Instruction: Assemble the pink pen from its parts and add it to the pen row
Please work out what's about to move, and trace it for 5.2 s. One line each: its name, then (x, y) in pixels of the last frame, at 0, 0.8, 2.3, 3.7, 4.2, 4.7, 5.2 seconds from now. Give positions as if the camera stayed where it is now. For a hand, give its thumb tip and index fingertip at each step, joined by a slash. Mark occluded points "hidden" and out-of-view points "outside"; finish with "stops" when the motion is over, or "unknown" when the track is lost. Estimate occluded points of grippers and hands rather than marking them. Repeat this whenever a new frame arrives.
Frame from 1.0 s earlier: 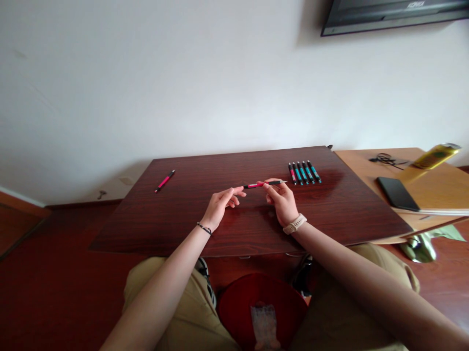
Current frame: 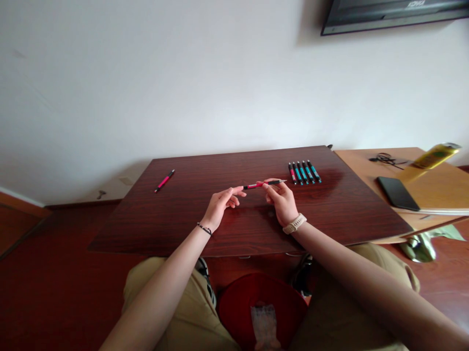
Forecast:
pink pen with black grip: (262, 183) (261, 188) (256, 194) (258, 193) (255, 195) (269, 183) (275, 164)
left hand: (233, 189)/(243, 188) (242, 197)/(240, 197) (256, 219)/(258, 201) (253, 210)/(252, 197) (244, 188)/(248, 185) (269, 168)/(270, 168) (272, 153)/(272, 147)
right hand: (265, 185)/(265, 183) (264, 185)/(264, 185) (258, 191)/(254, 185) (254, 194)/(256, 194) (255, 194)/(247, 195) (269, 178)/(261, 182) (280, 178)/(279, 170)

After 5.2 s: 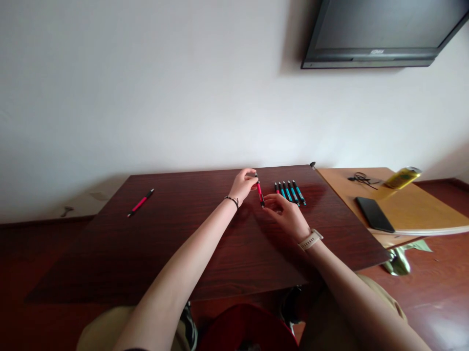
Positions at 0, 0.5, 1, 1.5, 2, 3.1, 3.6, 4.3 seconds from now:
pink pen with black grip: (260, 192) (270, 194) (272, 195) stops
left hand: (258, 179)/(257, 173) (269, 183)/(270, 179) (269, 181)/(270, 182) stops
right hand: (265, 210)/(264, 200) (272, 209)/(276, 204) (278, 208)/(284, 205) (277, 208)/(284, 204) stops

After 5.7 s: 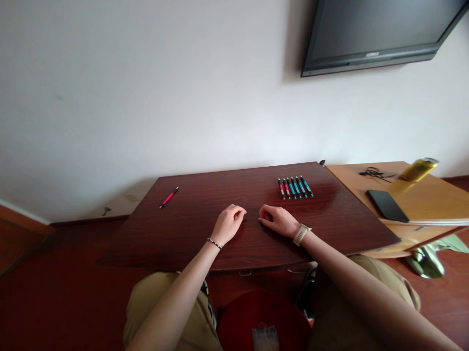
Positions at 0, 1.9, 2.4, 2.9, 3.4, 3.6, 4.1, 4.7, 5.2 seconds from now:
pink pen with black grip: (169, 198) hidden (177, 193) (236, 198) (245, 203) (245, 204) (245, 204) (246, 202) (244, 206)
right hand: (261, 220)/(263, 219) (254, 222)/(254, 224) (254, 222)/(255, 224) (256, 206)/(255, 196) (257, 205)/(259, 203) stops

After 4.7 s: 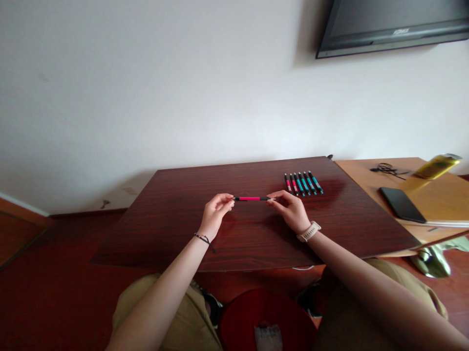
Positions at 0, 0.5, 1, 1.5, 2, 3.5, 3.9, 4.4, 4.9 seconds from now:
left hand: (234, 203)/(232, 199) (232, 201)/(230, 209) (230, 197)/(226, 214) (231, 197)/(226, 212) (231, 198)/(230, 211) (219, 208)/(225, 207) (229, 206)/(231, 203) (234, 209)/(235, 207) (235, 209)/(234, 211)

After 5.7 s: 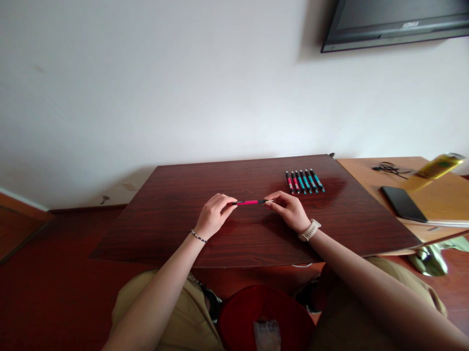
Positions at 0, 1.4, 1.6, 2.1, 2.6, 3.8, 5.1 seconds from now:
pink pen with black grip: (251, 202) (248, 200) (248, 201) (248, 203) (248, 204) (256, 213) (250, 203)
left hand: (235, 207)/(237, 204) (233, 204)/(234, 203) (233, 204)/(234, 201) (231, 203)/(230, 210) (231, 201)/(225, 216) (257, 215)/(257, 222) (236, 204)/(234, 204)
right hand: (267, 204)/(266, 201) (269, 200)/(268, 204) (269, 201)/(267, 204) (268, 203)/(266, 207) (268, 205)/(265, 207) (264, 209)/(273, 219) (267, 204)/(264, 204)

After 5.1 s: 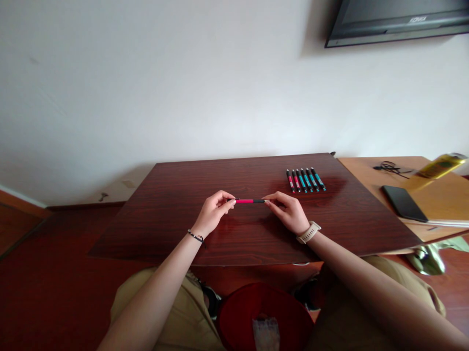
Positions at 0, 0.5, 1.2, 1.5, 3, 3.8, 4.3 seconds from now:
pink pen with black grip: (249, 201) (249, 199) (247, 200) (244, 198) (273, 203) (270, 209) (271, 209)
left hand: (235, 201)/(234, 202) (234, 201)/(233, 197) (229, 194)/(224, 211) (227, 195)/(227, 203) (259, 218)/(259, 210) (249, 214)/(251, 216) (229, 204)/(230, 206)
right hand: (267, 203)/(264, 202) (268, 202)/(265, 201) (267, 203)/(264, 203) (267, 202)/(265, 203) (263, 210)/(264, 215) (261, 215)/(267, 224) (261, 215)/(268, 225)

